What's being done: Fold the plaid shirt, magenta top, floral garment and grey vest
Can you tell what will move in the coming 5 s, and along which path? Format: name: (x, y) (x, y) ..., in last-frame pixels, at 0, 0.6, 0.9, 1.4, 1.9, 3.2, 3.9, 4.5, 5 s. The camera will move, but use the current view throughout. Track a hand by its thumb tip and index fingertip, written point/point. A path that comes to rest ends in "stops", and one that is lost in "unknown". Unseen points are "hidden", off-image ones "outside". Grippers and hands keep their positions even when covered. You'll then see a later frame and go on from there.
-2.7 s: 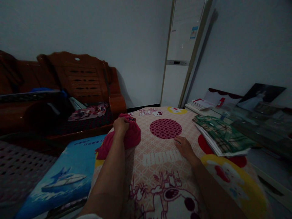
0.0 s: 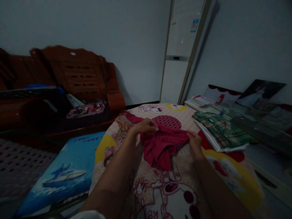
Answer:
magenta top: (162, 144) (161, 142) (159, 137) (161, 141) (165, 137) (162, 135) (174, 134) (173, 134) (172, 133)
left hand: (158, 130)/(157, 130) (158, 127)/(159, 129) (152, 120)/(153, 119) (157, 127)/(162, 122) unknown
right hand: (187, 134)/(186, 131) (186, 134)/(185, 131) (185, 131)/(184, 128) (173, 138)/(174, 137) (187, 132)/(188, 132) (168, 142)/(167, 137) (197, 128)/(191, 127) (187, 131)/(188, 127) (191, 132)/(191, 126)

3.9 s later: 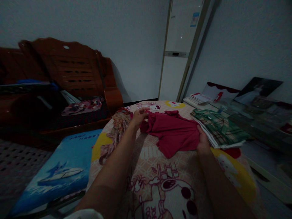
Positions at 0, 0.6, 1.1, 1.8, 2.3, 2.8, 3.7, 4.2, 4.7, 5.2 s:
magenta top: (172, 131) (171, 132) (170, 131) (165, 131) (168, 133) (168, 132) (167, 130) (164, 129) (162, 133) (167, 133)
left hand: (150, 115)/(150, 110) (155, 124)/(152, 120) (152, 116)/(153, 116) (131, 110)/(131, 109) (155, 122)/(154, 120) unknown
right hand: (195, 125)/(189, 125) (185, 129)/(187, 124) (189, 130)/(189, 124) (193, 129)/(195, 125) unknown

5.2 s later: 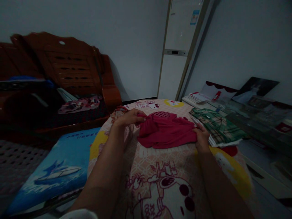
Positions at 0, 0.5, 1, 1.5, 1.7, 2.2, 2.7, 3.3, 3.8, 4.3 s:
magenta top: (166, 131) (166, 131) (168, 130) (163, 147) (163, 152) (164, 151) (158, 152) stops
left hand: (146, 122)/(146, 122) (141, 115)/(141, 115) (142, 114)/(142, 114) (146, 112)/(146, 119) (152, 118)/(152, 120) (148, 120)/(149, 120) unknown
right hand: (193, 129)/(196, 123) (188, 129)/(189, 124) (165, 142)/(161, 142) (175, 147)/(170, 148) (173, 135)/(170, 137) (185, 131)/(186, 126) (174, 142)/(174, 144) (182, 135)/(185, 135) (182, 138)/(186, 139) (184, 130)/(186, 132)

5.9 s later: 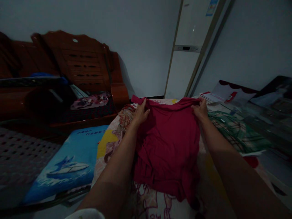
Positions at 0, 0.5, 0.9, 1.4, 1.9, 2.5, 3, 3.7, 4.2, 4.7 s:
magenta top: (168, 145) (167, 146) (166, 142) (168, 137) (171, 140) (169, 138) (180, 147) (179, 150) (180, 149) (182, 150)
left hand: (149, 110)/(145, 99) (147, 118)/(144, 106) (152, 107)/(151, 100) (172, 152)/(174, 155) (191, 187)/(190, 177) (185, 179)/(187, 177) (210, 187)/(212, 188) (155, 129)/(157, 130) (137, 127)/(138, 126) (131, 128)/(130, 122)
right hand: (192, 107)/(197, 99) (186, 113)/(186, 106) (189, 130)/(187, 130) (188, 162)/(184, 157) (206, 149)/(211, 158) (206, 165)/(213, 170) unknown

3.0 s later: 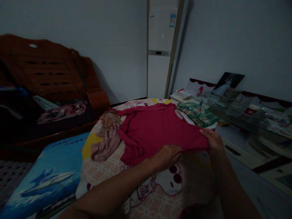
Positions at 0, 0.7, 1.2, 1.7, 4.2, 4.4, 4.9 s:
magenta top: (157, 133) (159, 137) (160, 136) (161, 136) (152, 134) (155, 136) (150, 138)
left hand: (181, 155)/(183, 156) (137, 125)/(139, 126) (120, 127)/(122, 126) (115, 129)/(113, 124) unknown

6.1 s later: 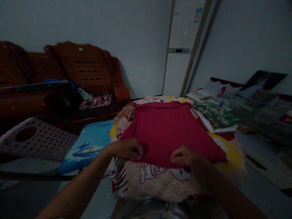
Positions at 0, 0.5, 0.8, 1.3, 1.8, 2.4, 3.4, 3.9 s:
left hand: (139, 157)/(141, 159) (148, 155)/(150, 153) (154, 158)/(156, 159) (153, 158)/(156, 159) (153, 159)/(155, 160) (155, 157)/(156, 158) (146, 149)/(148, 150) (128, 136)/(124, 136)
right hand: (173, 160)/(172, 163) (181, 147)/(182, 148) (200, 151)/(200, 152) (218, 146)/(219, 146) (192, 153)/(191, 153) (176, 158)/(174, 160) (167, 167)/(169, 170) (167, 168)/(167, 171)

